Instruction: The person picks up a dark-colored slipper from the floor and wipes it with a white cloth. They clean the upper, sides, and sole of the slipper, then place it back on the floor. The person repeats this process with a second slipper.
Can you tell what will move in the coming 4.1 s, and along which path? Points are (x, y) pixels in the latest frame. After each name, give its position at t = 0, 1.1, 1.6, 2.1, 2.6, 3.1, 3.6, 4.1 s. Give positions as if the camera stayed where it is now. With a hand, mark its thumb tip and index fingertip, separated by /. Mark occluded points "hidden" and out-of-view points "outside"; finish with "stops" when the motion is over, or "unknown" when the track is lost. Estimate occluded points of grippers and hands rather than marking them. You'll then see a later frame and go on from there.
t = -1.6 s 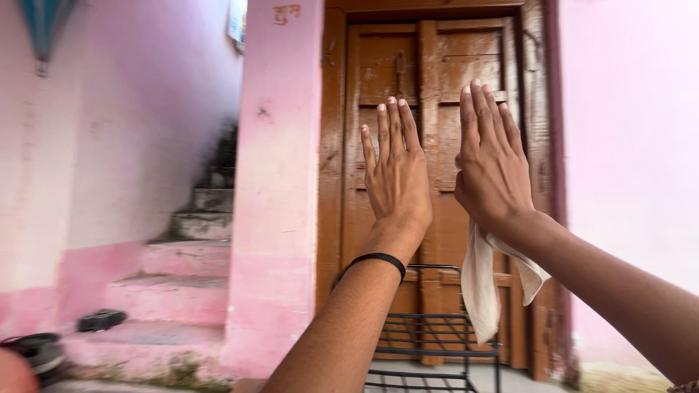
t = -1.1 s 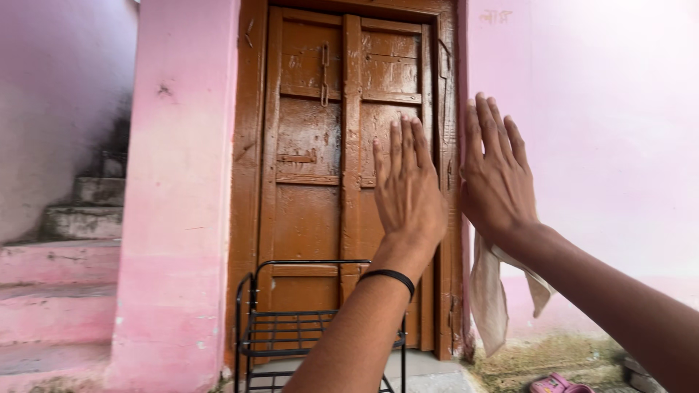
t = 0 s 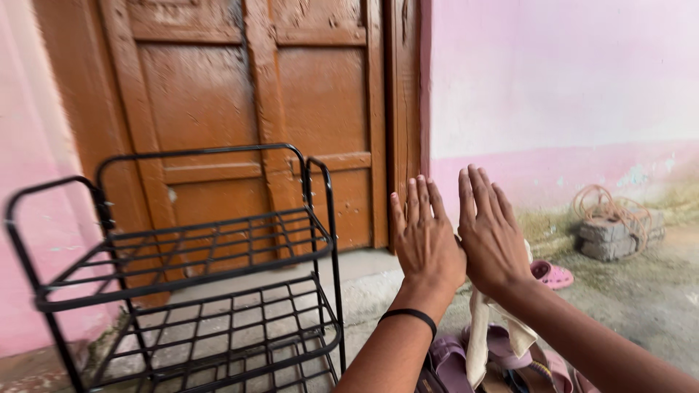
white cloth: (484, 327) outside outside (436, 392) (439, 364) (442, 343) (464, 328) (619, 360)
dark brown slipper: (428, 381) (428, 381) (428, 381) (401, 317) (396, 294) (409, 292) (503, 270) hidden
left hand: (442, 245)/(426, 180) (440, 356)/(421, 359) (418, 354)/(410, 365) (413, 361)/(402, 344) (418, 340)/(413, 323) (419, 313)/(415, 287) (428, 259)/(429, 234) (507, 199)/(500, 174)
right hand: (483, 231)/(466, 168) (440, 365)/(444, 337) (447, 360)/(443, 353) (429, 357)/(419, 346) (441, 328)/(422, 313) (450, 304)/(425, 278) (455, 236)/(441, 225) (607, 159)/(544, 136)

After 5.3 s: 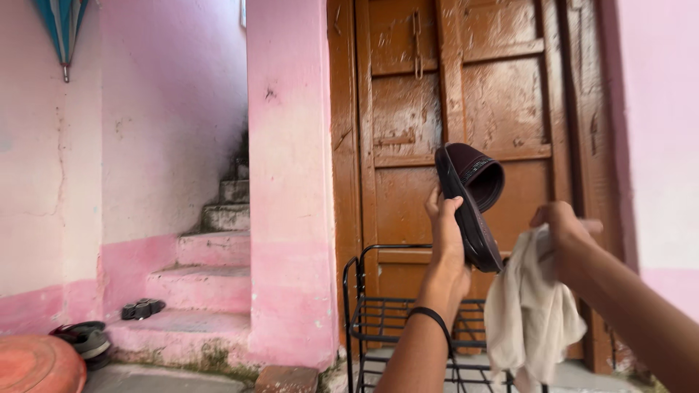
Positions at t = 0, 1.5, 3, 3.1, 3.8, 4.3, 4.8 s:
white cloth: (531, 306) (434, 237) (500, 270) (478, 255) (476, 257) (470, 265) (509, 278)
dark brown slipper: (472, 202) (424, 214) (479, 231) (454, 221) (461, 229) (409, 230) (473, 248)
left hand: (455, 201)/(446, 188) (409, 201)/(435, 203) (467, 215)/(471, 210) (445, 207)/(453, 209) (447, 219)/(451, 212) (427, 228)/(384, 225) (506, 262)/(447, 210)
right hand: (541, 219)/(571, 223) (430, 226)/(423, 197) (488, 231)/(479, 218) (471, 235)/(463, 211) (465, 219)/(451, 214) (490, 223)/(478, 227) (488, 203)/(486, 199)

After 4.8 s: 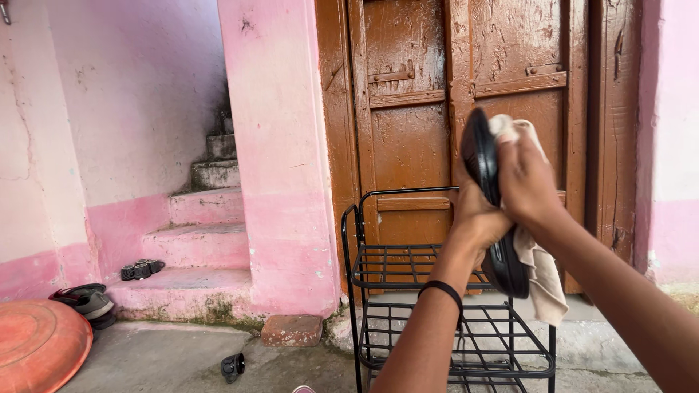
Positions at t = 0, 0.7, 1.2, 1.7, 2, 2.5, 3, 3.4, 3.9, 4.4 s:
white cloth: (533, 229) (523, 257) (570, 263) (511, 263) (552, 258) (516, 266) (568, 258) (620, 268) (634, 280) (647, 252)
dark brown slipper: (489, 196) (476, 189) (516, 217) (478, 202) (496, 212) (492, 199) (506, 215) (517, 234) (539, 238) (486, 193)
left hand: (530, 211)/(459, 155) (485, 159)/(453, 170) (529, 250)/(498, 168) (509, 219)/(459, 154) (492, 246)/(481, 174) (517, 219)/(482, 147) (509, 233)/(500, 207) (516, 255)/(520, 219) (522, 258)/(530, 229) (477, 174)/(487, 193)
right hand: (512, 143)/(507, 138) (506, 157)/(511, 151) (574, 163)/(549, 171) (512, 143)/(495, 164) (557, 154)/(536, 163) (534, 140)/(524, 159) (606, 142)/(579, 161) (574, 119)/(538, 158) (683, 125)/(636, 169) (675, 145)/(628, 165)

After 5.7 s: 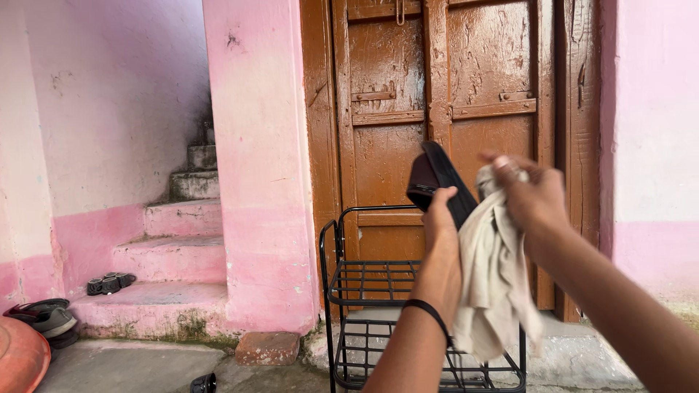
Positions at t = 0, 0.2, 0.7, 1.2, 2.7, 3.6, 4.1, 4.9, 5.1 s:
white cloth: (491, 267) (520, 229) (466, 238) (457, 223) (462, 247) (454, 250) (484, 237) (486, 233) (468, 250)
dark brown slipper: (442, 188) (444, 196) (430, 202) (433, 199) (403, 174) (429, 162) (441, 164) (453, 164) (448, 164)
left hand: (454, 185)/(467, 194) (442, 183)/(460, 196) (418, 183)/(446, 183) (428, 180)/(458, 183) (415, 177)/(437, 175) (439, 179)/(463, 184) (447, 168)/(463, 167) (464, 176)/(469, 170) (453, 170)/(458, 162)
right hand: (499, 161)/(484, 159) (571, 128)/(551, 133) (447, 176)/(433, 167) (466, 184)/(450, 161) (446, 191)/(449, 177) (467, 176)/(468, 170) (489, 184)/(483, 183) (494, 175)/(502, 155) (474, 185)/(493, 159)

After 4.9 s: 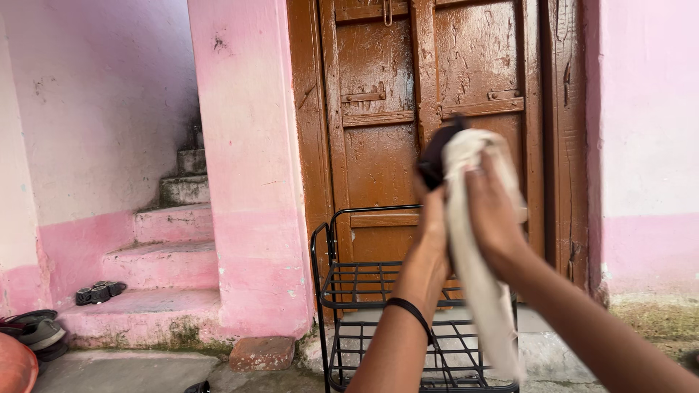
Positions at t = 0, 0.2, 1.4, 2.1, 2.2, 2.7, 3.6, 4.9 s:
white cloth: (472, 229) (455, 247) (445, 253) (451, 245) (429, 246) (470, 237) (483, 221) (530, 220)
dark brown slipper: (439, 162) (434, 162) (405, 168) (412, 152) (364, 162) (450, 210) (444, 221) (490, 231)
left hand: (450, 174)/(455, 167) (439, 168)/(444, 160) (421, 184)/(376, 175) (428, 160)/(379, 144) (387, 177)/(334, 183) (452, 205)/(435, 180) (459, 202)/(473, 203) (513, 218)/(472, 167)
right hand: (479, 172)/(486, 152) (459, 182)/(477, 156) (441, 192)/(433, 199) (459, 167)/(433, 182) (424, 178)/(405, 195) (510, 161)/(500, 175) (514, 149)/(536, 153) (554, 165)/(565, 161)

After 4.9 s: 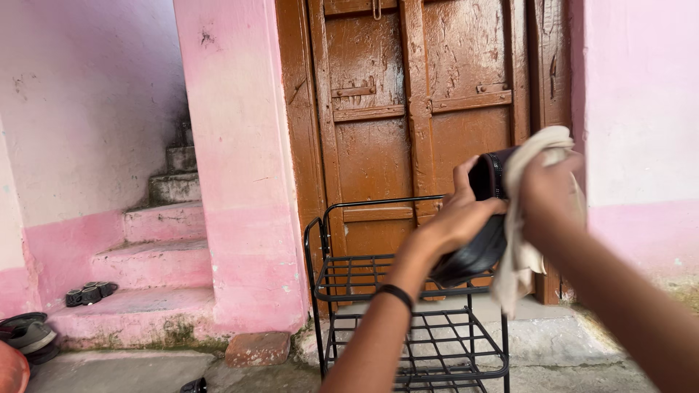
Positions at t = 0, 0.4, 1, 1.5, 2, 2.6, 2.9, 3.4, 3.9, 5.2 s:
white cloth: (524, 207) (530, 211) (575, 195) (513, 175) (424, 212) (481, 210) (468, 230) (480, 226) (492, 224) (495, 196)
dark brown slipper: (486, 218) (485, 219) (505, 199) (474, 174) (339, 157) (389, 172) (380, 160) (390, 148) (410, 132) (433, 162)
left hand: (508, 205)/(467, 156) (503, 219)/(479, 164) (524, 226)/(471, 168) (497, 175)/(471, 167) (370, 145)/(392, 152) (418, 154)/(433, 162) (430, 149)/(440, 149) (444, 147)/(433, 149) (461, 154)/(465, 148) (472, 150)/(457, 166)
right hand: (546, 153)/(557, 149) (557, 156)/(551, 149) (641, 114)/(610, 110) (533, 126)/(513, 139) (430, 157)/(437, 154) (497, 149)/(483, 164) (475, 154)/(476, 158) (484, 153)/(481, 169) (481, 149)/(481, 158) (498, 137)/(511, 139)

